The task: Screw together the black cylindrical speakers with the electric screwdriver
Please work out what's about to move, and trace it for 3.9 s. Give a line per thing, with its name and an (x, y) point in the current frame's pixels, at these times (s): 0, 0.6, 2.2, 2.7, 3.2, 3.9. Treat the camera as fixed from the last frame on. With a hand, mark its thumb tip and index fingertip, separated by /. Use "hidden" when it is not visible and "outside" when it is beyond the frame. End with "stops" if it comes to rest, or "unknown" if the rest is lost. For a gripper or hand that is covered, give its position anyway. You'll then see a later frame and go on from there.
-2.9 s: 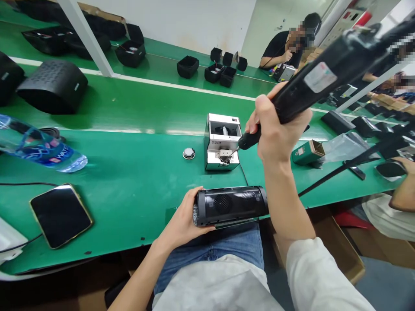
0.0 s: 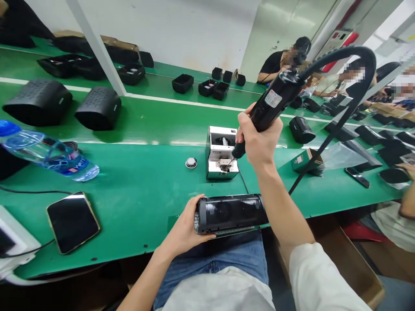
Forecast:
black electric screwdriver: (267, 109) (281, 116) hidden hidden hidden (275, 116)
black cylindrical speaker: (231, 213) (232, 214) hidden (215, 205) (232, 212) (232, 214)
right hand: (237, 109)/(246, 118) (248, 120)/(259, 125) unknown

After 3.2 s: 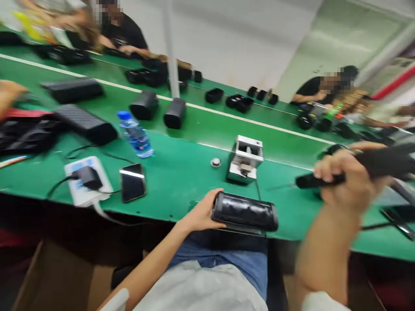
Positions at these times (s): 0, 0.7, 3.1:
black electric screwdriver: hidden (298, 135) (264, 200)

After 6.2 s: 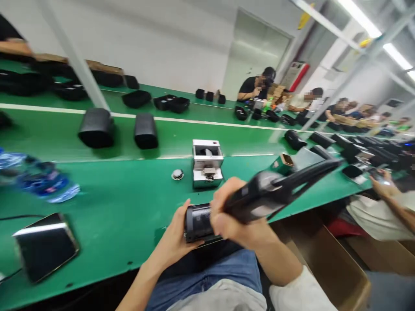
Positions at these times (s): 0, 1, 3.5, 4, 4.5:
black electric screwdriver: (250, 199) (234, 130) (268, 219) (227, 206) (231, 165)
black cylindrical speaker: (211, 221) (216, 217) (217, 217) (210, 219) (217, 216)
left hand: (196, 238)/(186, 200) (198, 237)/(188, 198) (202, 240)/(189, 199) (206, 253)/(190, 200) (205, 247)/(191, 201)
right hand: (206, 224)/(216, 205) (212, 132)/(220, 136) (239, 219)/(253, 208) (198, 219)/(209, 211) unknown

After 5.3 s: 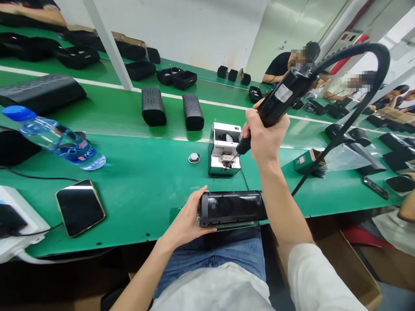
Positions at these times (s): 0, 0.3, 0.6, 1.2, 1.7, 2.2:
black electric screwdriver: (278, 104) (266, 100) (276, 104) outside (411, 227) (369, 223)
right hand: (246, 107)/(254, 112) (234, 108)/(244, 110) (243, 111)/(252, 117) (406, 192)/outside (342, 212)/(366, 212) (315, 208)/(327, 216)

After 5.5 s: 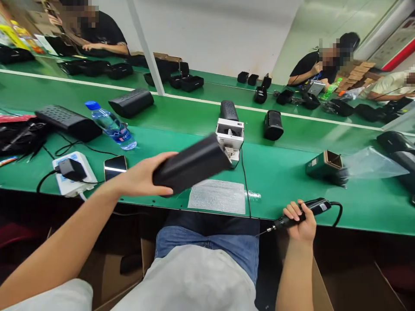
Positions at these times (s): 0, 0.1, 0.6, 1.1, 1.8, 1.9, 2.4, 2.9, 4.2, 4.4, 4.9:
black electric screwdriver: (303, 213) (309, 220) (311, 199) (314, 155) (254, 92) (255, 92) (248, 100) (207, 95) (238, 96) (264, 86) (254, 94)
black cylindrical speaker: (193, 165) (210, 180) (226, 194) (216, 196) (218, 190) (217, 190) (217, 191) (214, 193) (219, 195) (220, 192) (220, 191)
left hand: (171, 182)/(172, 150) (186, 198)/(194, 165) (206, 204)/(220, 179) (201, 214)/(200, 174) (203, 209)/(200, 171) (203, 209)/(200, 171) (205, 209)/(201, 170) (205, 211)/(202, 172) (204, 206)/(203, 176) stops
right hand: (302, 204)/(301, 205) (307, 211)/(306, 211) unknown

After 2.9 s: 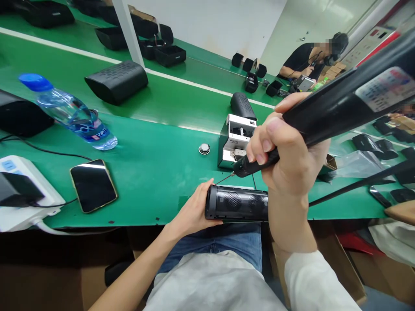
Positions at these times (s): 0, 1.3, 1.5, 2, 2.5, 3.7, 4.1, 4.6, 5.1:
black electric screwdriver: (331, 111) (341, 109) (361, 95) (317, 98) (347, 118) (285, 147) (374, 107) (311, 99) (312, 92)
right hand: (268, 117)/(285, 109) (281, 111)/(283, 106) (310, 93)/(318, 103) (280, 96)/(285, 106) (302, 116)/(321, 115) (249, 153)/(261, 152) (319, 105)/(327, 110) (278, 100)/(286, 102) (268, 105)/(274, 105)

